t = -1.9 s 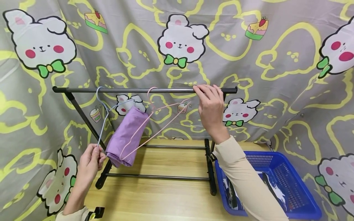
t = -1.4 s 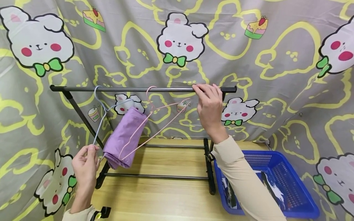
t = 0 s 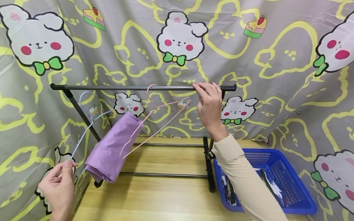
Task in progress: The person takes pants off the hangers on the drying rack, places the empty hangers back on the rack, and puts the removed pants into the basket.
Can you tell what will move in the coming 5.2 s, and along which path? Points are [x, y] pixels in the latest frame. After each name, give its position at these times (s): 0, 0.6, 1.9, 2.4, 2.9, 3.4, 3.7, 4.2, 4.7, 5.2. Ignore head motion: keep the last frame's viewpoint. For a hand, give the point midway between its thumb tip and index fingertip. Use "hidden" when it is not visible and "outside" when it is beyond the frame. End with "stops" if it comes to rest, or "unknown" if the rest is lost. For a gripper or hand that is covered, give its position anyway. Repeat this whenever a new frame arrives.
light blue hanger: [95, 130] [105, 144] [135, 167] [151, 166] [161, 162] [166, 159] [168, 158] [170, 158] [175, 161] [176, 165]
purple pants: [114, 147] [125, 164] [148, 184] [159, 187] [167, 186] [172, 183] [173, 181] [174, 183] [172, 189] [170, 195]
left hand: [70, 164] [76, 186] [101, 209] [111, 204] [119, 193] [123, 185] [126, 181] [127, 179] [131, 178] [133, 179]
right hand: [198, 86] [198, 86] [196, 88] [199, 93] [208, 100] [225, 125] [221, 149] [205, 168] [191, 176] [188, 185]

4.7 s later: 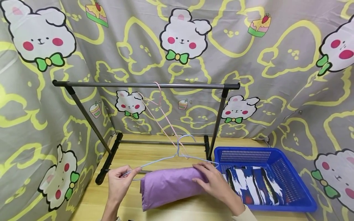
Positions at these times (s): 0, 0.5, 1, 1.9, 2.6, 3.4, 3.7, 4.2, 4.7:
light blue hanger: [178, 159] [179, 164] [180, 164] [176, 161] [174, 163] [175, 168] [173, 168] [176, 173] [175, 171]
purple pants: [174, 187] [173, 192] [174, 194] [173, 192] [172, 190] [169, 193] [167, 194] [163, 196] [166, 194]
left hand: [134, 176] [136, 177] [136, 178] [144, 171] [144, 174] [146, 180] [144, 181] stops
right hand: [193, 174] [190, 183] [192, 187] [196, 180] [195, 178] [193, 179] [193, 179] [188, 181] [194, 182]

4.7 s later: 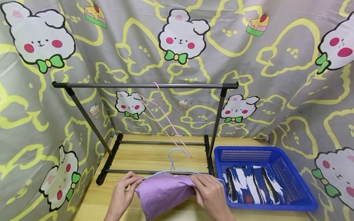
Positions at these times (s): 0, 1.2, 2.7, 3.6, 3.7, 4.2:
light blue hanger: [174, 171] [147, 177] [108, 138] [110, 115] [112, 115] [115, 117]
purple pants: [165, 194] [176, 195] [181, 197] stops
left hand: [142, 182] [117, 193] [92, 169] [94, 139] [95, 138] [98, 140]
right hand: [193, 182] [208, 182] [207, 189] stops

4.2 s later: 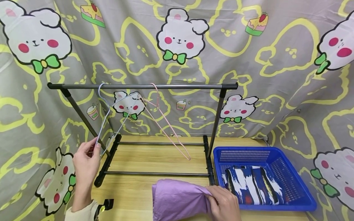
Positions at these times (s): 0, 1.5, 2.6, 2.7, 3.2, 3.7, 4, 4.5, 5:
purple pants: [181, 199] [181, 200] [182, 205] [182, 206] [190, 207] [205, 207] [222, 202] [245, 173] [255, 159]
left hand: [96, 141] [132, 161] [180, 200] [181, 202] [185, 205] [196, 204] [209, 201] [233, 173] [246, 168]
right hand: [208, 193] [208, 193] [206, 196] [206, 197] [208, 199] [223, 200] [239, 192] [266, 171] [277, 161]

